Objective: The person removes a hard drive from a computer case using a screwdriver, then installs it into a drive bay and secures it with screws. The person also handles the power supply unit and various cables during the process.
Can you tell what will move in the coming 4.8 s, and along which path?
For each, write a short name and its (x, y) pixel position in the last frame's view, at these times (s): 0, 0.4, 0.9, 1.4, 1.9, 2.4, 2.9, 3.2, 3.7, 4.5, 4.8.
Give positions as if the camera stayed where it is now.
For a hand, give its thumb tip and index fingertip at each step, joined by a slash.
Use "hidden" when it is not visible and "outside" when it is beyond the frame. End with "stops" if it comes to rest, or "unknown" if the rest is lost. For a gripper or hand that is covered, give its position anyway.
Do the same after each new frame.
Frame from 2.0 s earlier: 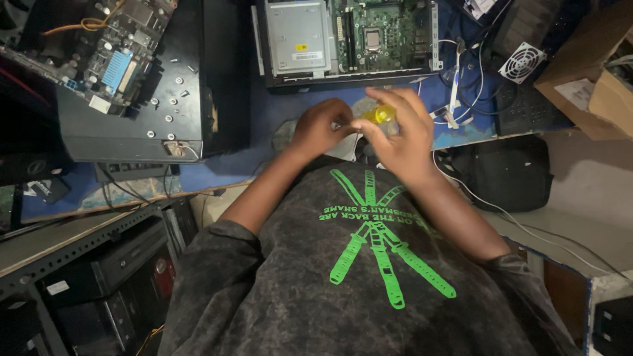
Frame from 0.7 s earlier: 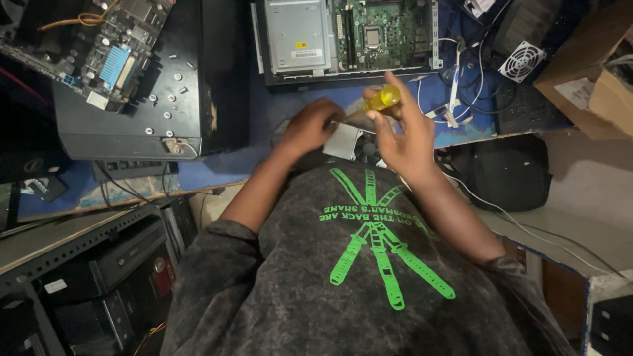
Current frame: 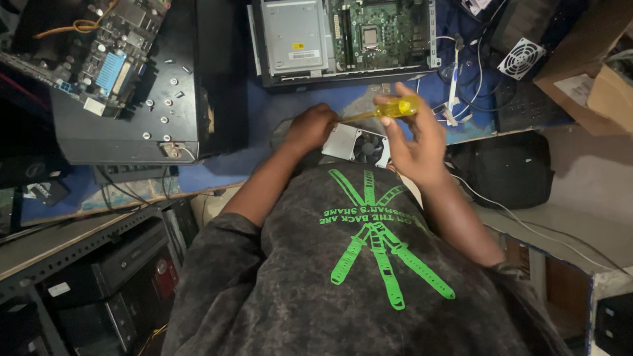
yellow screwdriver: (381, 111) (491, 122) (490, 131) (487, 136) (478, 138) (411, 171) (324, 120) (328, 118) (331, 120) (374, 99) (361, 109)
grey power supply unit with fan: (357, 145) (357, 145) (359, 150) (359, 150) (359, 150) (359, 150) (359, 147) (359, 147) (360, 152) (502, 94) (584, 58)
small silver screw: hidden hidden (178, 123) (157, 107) hidden hidden hidden hidden hidden hidden hidden
left hand: (335, 125)/(338, 121) (328, 132)/(326, 125) (176, 124)/(171, 125) (161, 111)/(147, 107) (119, 161)/(94, 159) (345, 201)/(344, 166) (326, 155)/(313, 146) (329, 155)/(314, 150) (332, 156)/(320, 146) (366, 136)/(357, 131) (363, 139)/(354, 134)
right hand: (387, 119)/(401, 86) (517, 125)/(551, 100) (526, 128)/(558, 105) (517, 134)/(552, 112) (509, 137)/(542, 115) (434, 175)/(456, 153) (376, 176)/(393, 134) (375, 171)/(393, 131) (380, 172)/(396, 140) (497, 138)/(552, 110) (559, 111)/(632, 88)

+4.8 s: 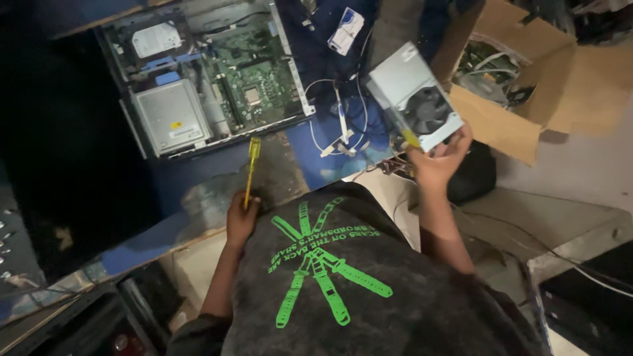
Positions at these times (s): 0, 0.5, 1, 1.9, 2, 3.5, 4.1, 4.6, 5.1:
yellow screwdriver: (251, 170) (266, 170) (271, 171) (260, 161) (243, 149) (239, 191) (236, 207) (270, 206) (281, 209)
grey power supply unit with fan: (415, 97) (489, 81) (484, 79) (476, 78) stops
open desktop computer case: (208, 74) (208, 74) (208, 74) (208, 74) (208, 74) (225, 124) (226, 141) (219, 146) (219, 146)
left hand: (258, 197)/(251, 194) (273, 194)/(267, 194) (281, 192)/(278, 193) (255, 185)/(251, 182) (240, 174)/(234, 167) (227, 217)/(225, 210) (226, 229)/(228, 222) (249, 231)/(251, 224) (153, 249)/(148, 238)
right hand: (408, 147)/(457, 119) (471, 121)/(519, 107) (467, 120)/(518, 102) (447, 111)/(493, 98) (392, 127)/(410, 106) (292, 193)/(287, 165) (296, 206)/(293, 183) (283, 201)/(276, 188) (318, 189)/(318, 176)

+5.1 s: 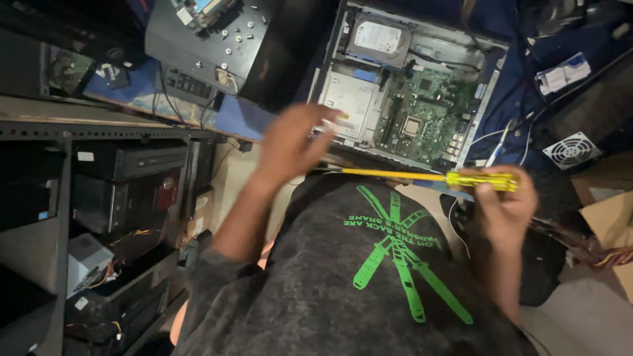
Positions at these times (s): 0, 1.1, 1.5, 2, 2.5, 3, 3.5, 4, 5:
yellow screwdriver: (425, 177) (470, 187) (474, 176) (478, 176) (488, 193) (517, 213) (538, 204) (526, 211) (483, 182)
small silver screw: hidden (316, 114) (350, 130) (358, 120) (370, 114) (396, 122) hidden hidden hidden
left hand: (334, 128)/(336, 116) (310, 117)/(311, 112) (336, 124)/(342, 119) (347, 120)/(352, 115) (365, 117)/(372, 115) (404, 133)/(404, 121) (410, 129)/(422, 112) (450, 157)/(474, 163) (435, 156)/(457, 168)
right hand: (482, 185)/(488, 174) (546, 210)/(546, 200) (556, 210)/(556, 200) (553, 210)/(555, 205) (546, 235)/(558, 229) (575, 265)/(596, 264) (560, 242)/(597, 248) (542, 229)/(577, 232) (496, 182)/(521, 173)

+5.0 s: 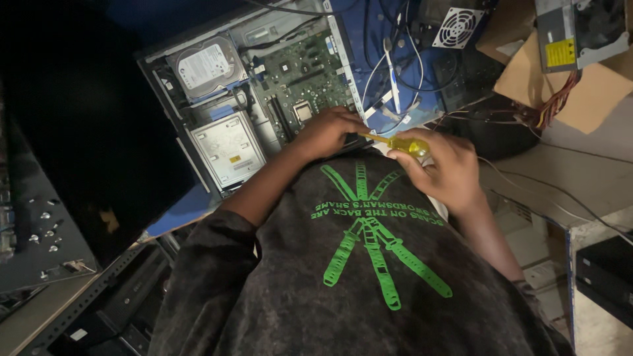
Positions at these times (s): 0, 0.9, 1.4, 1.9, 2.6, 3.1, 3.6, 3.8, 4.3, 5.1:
yellow screwdriver: (391, 142) (382, 138) (379, 147) (374, 148) (388, 149) (400, 149) (398, 151) (392, 149) (391, 139) (381, 136)
left hand: (344, 132)/(370, 130) (338, 133)/(364, 127) (361, 151)/(370, 137) (369, 156)/(378, 141) (382, 154)/(394, 125) (402, 148)/(403, 118) (408, 147)/(392, 130) (396, 143)/(383, 132) (359, 158)/(353, 142) (66, 250)/(57, 246)
right hand: (391, 155)/(405, 134) (382, 151)/(394, 130) (364, 149)/(396, 144) (378, 167)/(381, 145) (402, 183)/(398, 163) (417, 168)/(412, 147) (411, 172)/(402, 156) (398, 166)/(395, 151) (392, 139)/(403, 143) (392, 117)/(407, 134)

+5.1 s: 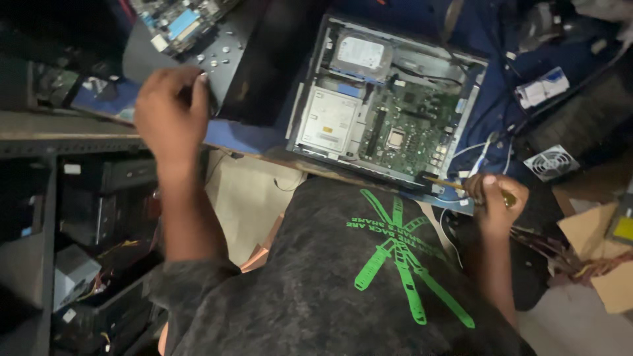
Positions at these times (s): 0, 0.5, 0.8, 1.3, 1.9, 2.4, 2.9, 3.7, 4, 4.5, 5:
yellow screwdriver: (465, 188) (464, 188) (480, 194) (485, 218) (483, 212) (474, 199) (475, 198) (413, 176) (410, 175) (407, 172) (403, 172)
small silver screw: hidden hidden hidden (389, 146) (390, 143) (381, 126) (400, 134) hidden hidden hidden hidden
left hand: (201, 82)/(199, 73) (193, 80)/(191, 80) (337, 130)/(341, 121) (377, 133)/(379, 134) (379, 133)/(383, 135) (375, 129)/(381, 127) (370, 135)/(369, 129) (372, 162)/(391, 164) (370, 164)/(388, 163) stops
right hand: (489, 178)/(487, 201) (483, 180)/(487, 203) (507, 194)/(505, 206) (601, 311)/(565, 298) (595, 300)/(559, 287) (590, 268)/(546, 269) (576, 260)/(544, 263) (430, 162)/(431, 187) (423, 159)/(424, 182) (419, 156)/(422, 179) (410, 159)/(415, 181)

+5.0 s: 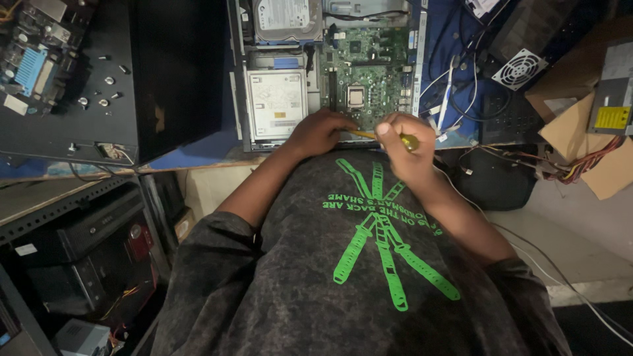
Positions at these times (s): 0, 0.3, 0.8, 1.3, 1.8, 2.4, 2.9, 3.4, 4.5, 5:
yellow screwdriver: (378, 135) (375, 133) (371, 154) (358, 147) (361, 144) (365, 141) (372, 158) (356, 151) (342, 157) (408, 166)
left hand: (337, 134)/(357, 128) (365, 140)/(366, 130) (368, 155)/(379, 141) (374, 152)/(380, 117) (363, 152)/(379, 118) (366, 147)/(371, 130) (368, 157)/(370, 110) (226, 156)/(217, 141) (47, 116)/(50, 122) (294, 117)/(300, 118)
right hand: (382, 125)/(393, 147) (375, 135)/(373, 127) (369, 166)/(393, 153) (360, 169)/(374, 143) (365, 169)/(366, 146) (377, 155)/(372, 131) (354, 167)/(380, 167) (369, 137)/(381, 160) (364, 152)/(368, 174) (508, 207)/(480, 213)

